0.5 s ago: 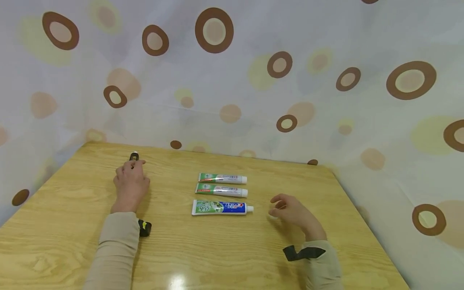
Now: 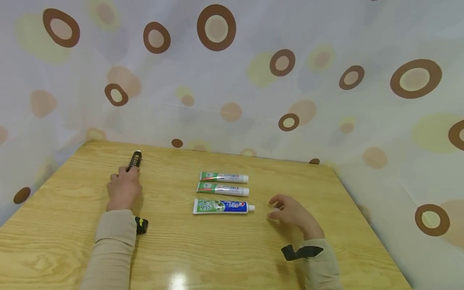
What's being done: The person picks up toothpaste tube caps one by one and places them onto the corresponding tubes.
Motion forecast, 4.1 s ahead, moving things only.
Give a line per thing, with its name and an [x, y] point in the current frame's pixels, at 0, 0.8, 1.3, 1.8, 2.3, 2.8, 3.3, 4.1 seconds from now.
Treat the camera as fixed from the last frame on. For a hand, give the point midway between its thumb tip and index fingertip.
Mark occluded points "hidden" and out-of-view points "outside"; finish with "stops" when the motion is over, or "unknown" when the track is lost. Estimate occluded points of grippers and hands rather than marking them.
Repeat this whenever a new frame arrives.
black toothpaste tube: [133, 167] [136, 168] [135, 169] [134, 168] [135, 170] [137, 169] [154, 163] [179, 164]
white toothpaste cap: [276, 212] [276, 212] [275, 212] [275, 212] [277, 206] [277, 197] [277, 190] [273, 186]
left hand: [148, 171] [150, 177] [147, 170] [147, 169] [147, 168] [151, 167] [165, 162] [186, 165]
right hand: [272, 208] [276, 210] [276, 210] [276, 209] [278, 202] [278, 193] [279, 186] [274, 182]

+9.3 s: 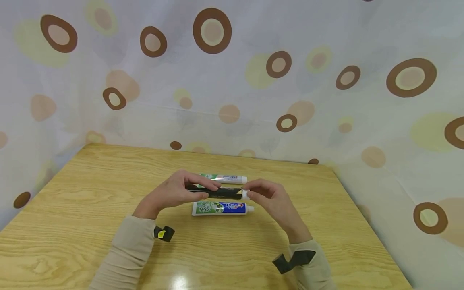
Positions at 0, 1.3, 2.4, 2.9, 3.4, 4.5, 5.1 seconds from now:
black toothpaste tube: [215, 192] [214, 192] [215, 192] [215, 194] [215, 194] [217, 194] [220, 202]
left hand: [219, 191] [219, 190] [219, 192] [219, 192] [220, 194] [222, 192] [225, 203]

